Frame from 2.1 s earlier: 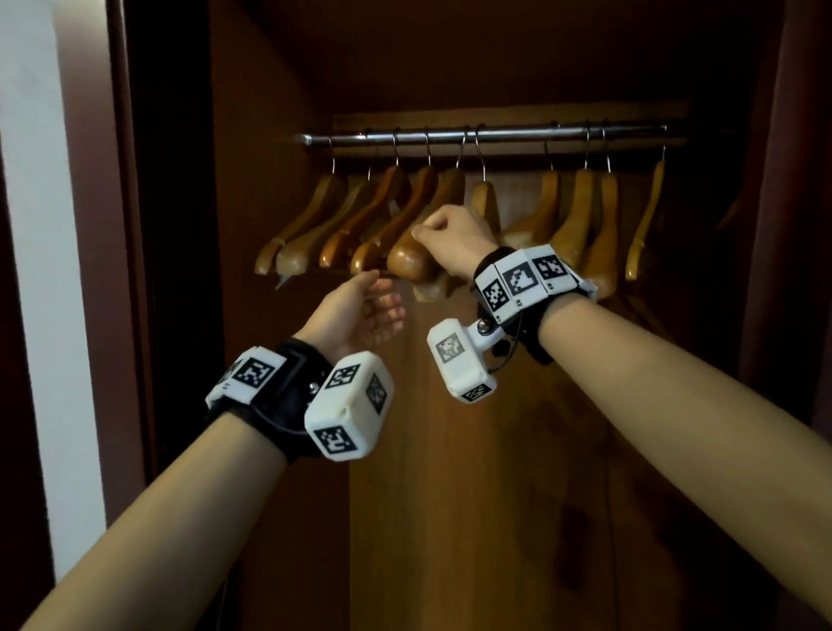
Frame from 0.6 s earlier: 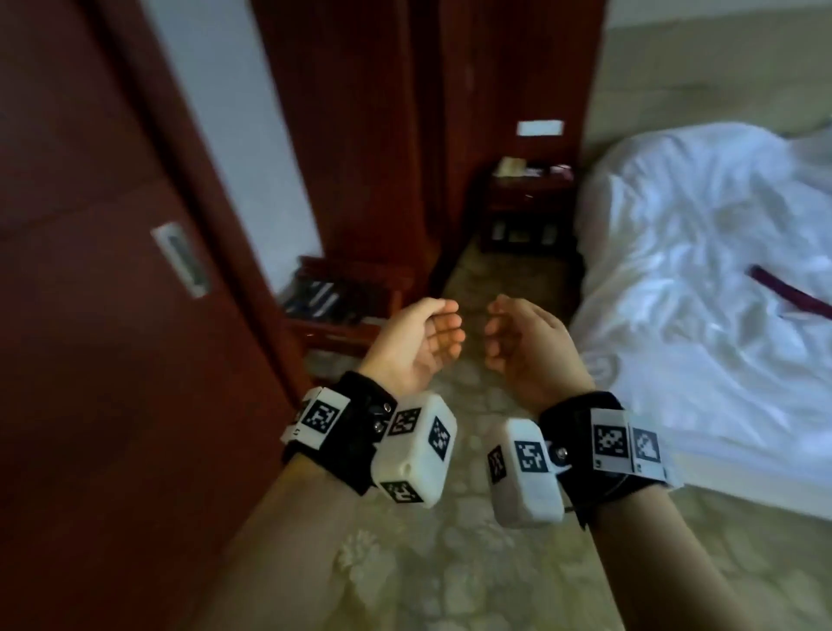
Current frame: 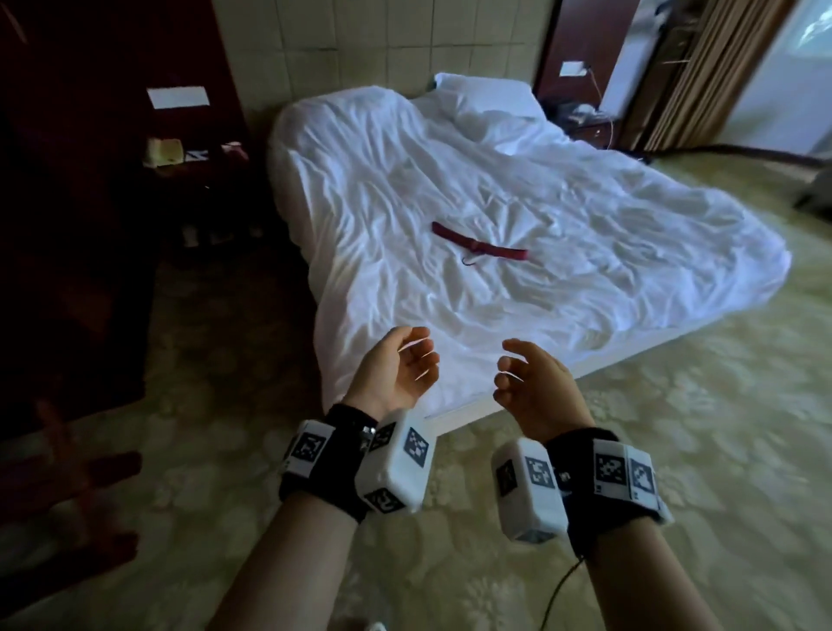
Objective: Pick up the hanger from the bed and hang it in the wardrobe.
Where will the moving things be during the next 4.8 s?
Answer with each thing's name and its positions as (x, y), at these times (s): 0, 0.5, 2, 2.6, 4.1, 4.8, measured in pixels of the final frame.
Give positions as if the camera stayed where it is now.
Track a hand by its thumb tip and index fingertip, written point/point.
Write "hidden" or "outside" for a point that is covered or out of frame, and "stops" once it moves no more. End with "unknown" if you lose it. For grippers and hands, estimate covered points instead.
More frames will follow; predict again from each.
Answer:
red padded hanger: (480, 246) (480, 246) (473, 245) (449, 247) hidden hidden
left hand: (417, 331)/(426, 337) (501, 271)/(509, 272) (457, 241)/(467, 241) (461, 241)/(467, 241) unknown
right hand: (510, 351)/(500, 347) (566, 283)/(561, 280) (502, 251)/(505, 250) (491, 261)/(487, 263) outside unknown

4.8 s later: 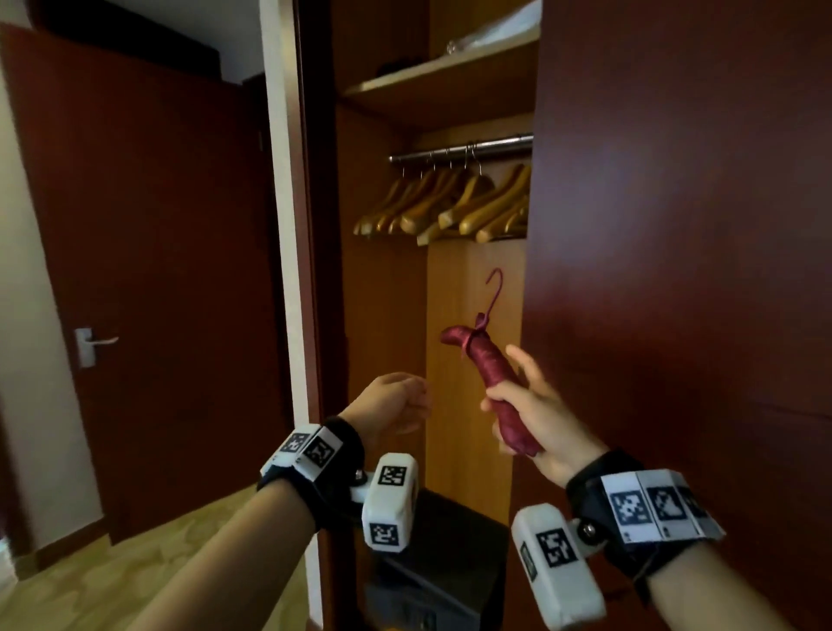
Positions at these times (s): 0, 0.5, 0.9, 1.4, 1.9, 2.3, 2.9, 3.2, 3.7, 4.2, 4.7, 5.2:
red padded hanger: (484, 354) (445, 276) (421, 253) (422, 245) (423, 250) (453, 233) (473, 200) (483, 192) (479, 178) (490, 174) stops
left hand: (418, 387)/(431, 388) (415, 277)/(423, 281) (417, 247)/(419, 250) (426, 237)/(433, 243) (436, 234)/(443, 239) (440, 234)/(449, 241) (437, 228)/(446, 234) stops
right hand: (485, 390)/(500, 342) (448, 291)/(440, 280) (421, 271)/(414, 259) (420, 255)/(420, 239) (422, 253)/(426, 236) (443, 233)/(472, 213) (474, 190)/(476, 188) (484, 182)/(487, 186) (480, 170)/(478, 174) (490, 165)/(487, 163) (495, 170)/(494, 171) (487, 168)/(495, 164)

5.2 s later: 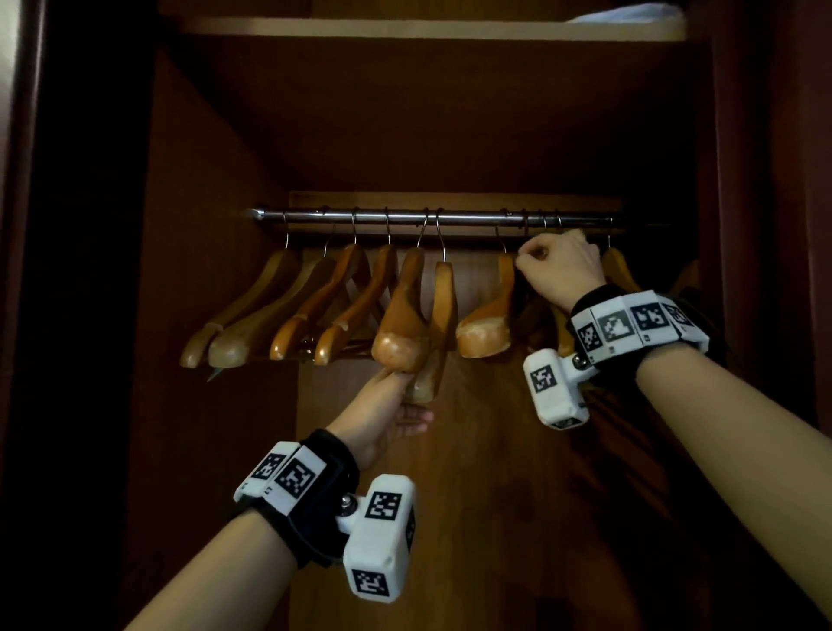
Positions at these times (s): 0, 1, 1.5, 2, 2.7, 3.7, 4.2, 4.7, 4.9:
wide wooden hanger with worn end: (494, 310) (484, 317) (483, 295) (464, 340) outside outside outside (548, 616) (515, 575)
left hand: (420, 357)/(428, 366) (418, 360)/(428, 371) (408, 371)/(419, 373) (381, 384)/(384, 381) (438, 526)/(414, 490) (395, 612)/(378, 588) (477, 571)/(456, 558) (452, 443)/(459, 442) (435, 440)/(444, 439)
right hand: (521, 254)/(520, 251) (447, 317)/(461, 316) (464, 285)/(473, 291) (471, 326)/(476, 339) (553, 597)/(534, 592) outside outside (488, 516)/(500, 577) (462, 562)/(485, 562)

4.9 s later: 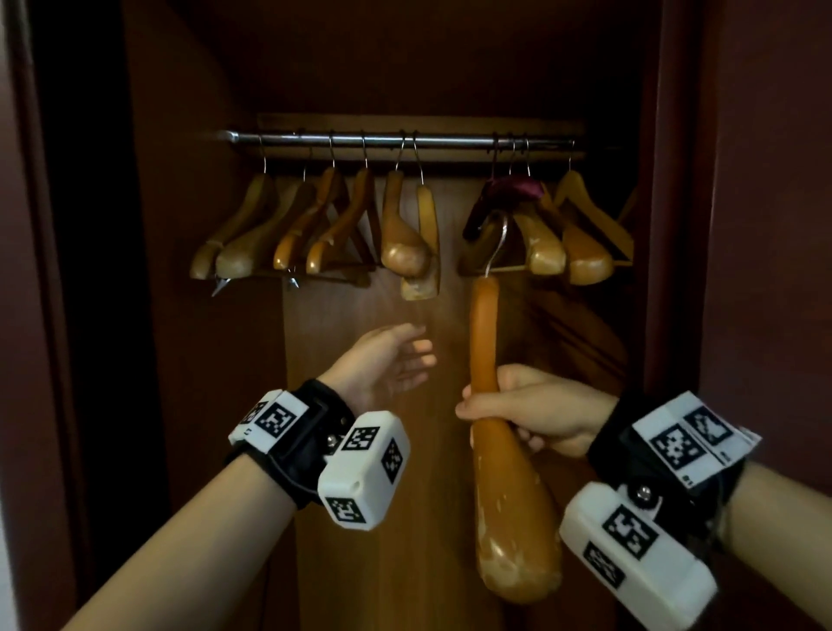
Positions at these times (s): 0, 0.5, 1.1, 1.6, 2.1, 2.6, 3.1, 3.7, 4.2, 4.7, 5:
wide wooden hanger with worn end: (489, 377) (473, 284) (459, 211) (459, 212) (452, 233) stops
pale wooden hanger with crossbar: (266, 230) (266, 230) (266, 230) (266, 230) (266, 230) (266, 230) (279, 217) (291, 199) (306, 309) (380, 370) (395, 402)
left hand: (423, 327)/(429, 329) (410, 321)/(415, 322) (371, 300)/(375, 300) (350, 292)/(357, 300) (314, 292)/(320, 298) (244, 247)/(247, 262) (276, 251)/(247, 235) (298, 218)/(266, 223) (298, 313)/(280, 307) (259, 402)/(271, 395) (221, 460)/(248, 428)
right hand: (449, 404)/(464, 407) (438, 295)/(453, 310) (435, 221)/(450, 235) (437, 229)/(454, 239) (433, 216)/(440, 215) (393, 213)/(395, 230) (424, 224)/(422, 244) (417, 247)/(416, 264) (434, 274)/(432, 288) (412, 422)/(434, 389) (426, 461)/(432, 466)

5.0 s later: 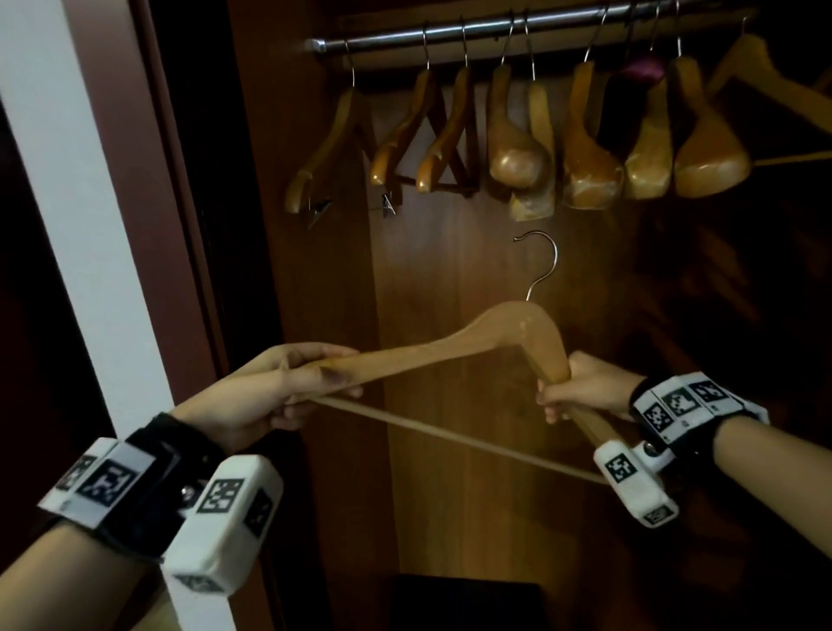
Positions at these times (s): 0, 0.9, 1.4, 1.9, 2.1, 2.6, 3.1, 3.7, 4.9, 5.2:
pale wooden hanger with crossbar: (510, 336) (578, 365) (425, 332) (361, 259) (369, 254) (375, 231) (372, 144) (387, 102) (404, 115) (386, 140)
wide brown wooden hanger: (508, 133) (508, 133) (508, 133) (508, 133) (508, 133) (508, 133) (508, 133) (508, 133) (504, 118) (495, 112)
left hand: (351, 385)/(365, 356) (471, 403)/(477, 382) (414, 391)/(428, 386) (364, 324)/(369, 302) (366, 341)/(367, 298) (385, 333)/(376, 300) (384, 210)/(374, 195) (402, 146)/(389, 157) (407, 150)/(383, 104) (482, 135)/(479, 109)
right hand: (535, 398)/(542, 404) (590, 455)/(601, 448) (423, 395)/(427, 365) (346, 247)/(360, 259) (363, 231)/(373, 248) (382, 210)/(381, 232) (426, 178)/(421, 203) (485, 146)/(473, 165) (462, 163)/(507, 131) (469, 163)/(484, 149)

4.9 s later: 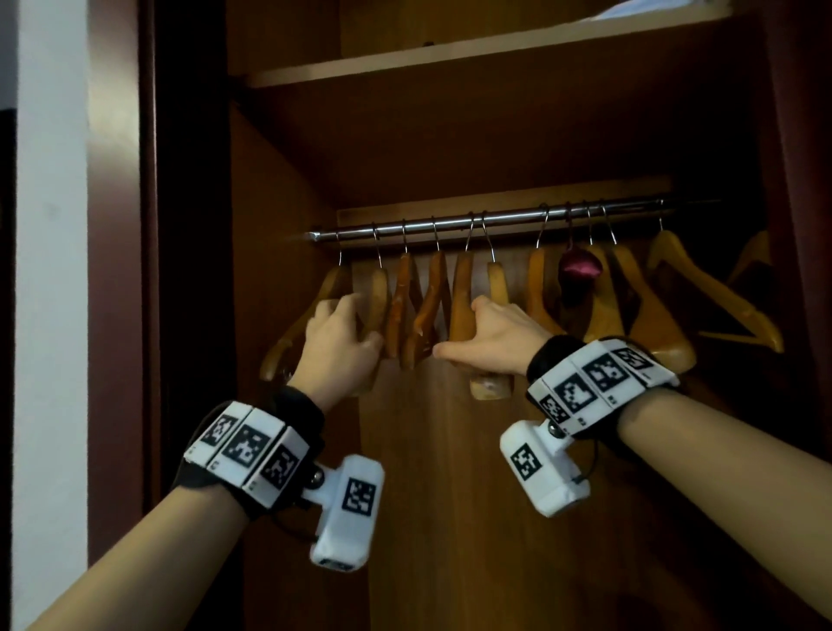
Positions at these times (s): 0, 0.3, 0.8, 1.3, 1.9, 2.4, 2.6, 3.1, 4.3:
wide wooden hanger with worn end: (538, 293) (538, 293) (538, 293) (538, 293) (538, 293) (538, 293) (538, 293) (538, 293) (558, 314)
pale wooden hanger with crossbar: (374, 306) (356, 327) stops
wide brown wooden hanger: (463, 306) (453, 305) (463, 300) (461, 303) (460, 319) (461, 309) (455, 307) (447, 300) (458, 316)
light wooden hanger with flat ends: (498, 293) (498, 293) (498, 293) (498, 293) (494, 312) (499, 312) (495, 315) (498, 314) (513, 319)
left hand: (378, 331)/(359, 292) (441, 326)/(440, 300) (461, 325)/(465, 315) (467, 324)/(470, 305) (484, 345)/(464, 312) (476, 325)/(455, 296) (475, 321)/(453, 294) (478, 311)/(444, 285) (480, 337)/(453, 305)
right hand: (427, 345)/(470, 311) (433, 344)/(448, 330) (455, 325)/(481, 316) (460, 314)/(478, 324) (480, 325)/(498, 314) (479, 311)/(486, 319) (490, 314)/(486, 319) (469, 308)/(482, 315) (546, 316)/(560, 311)

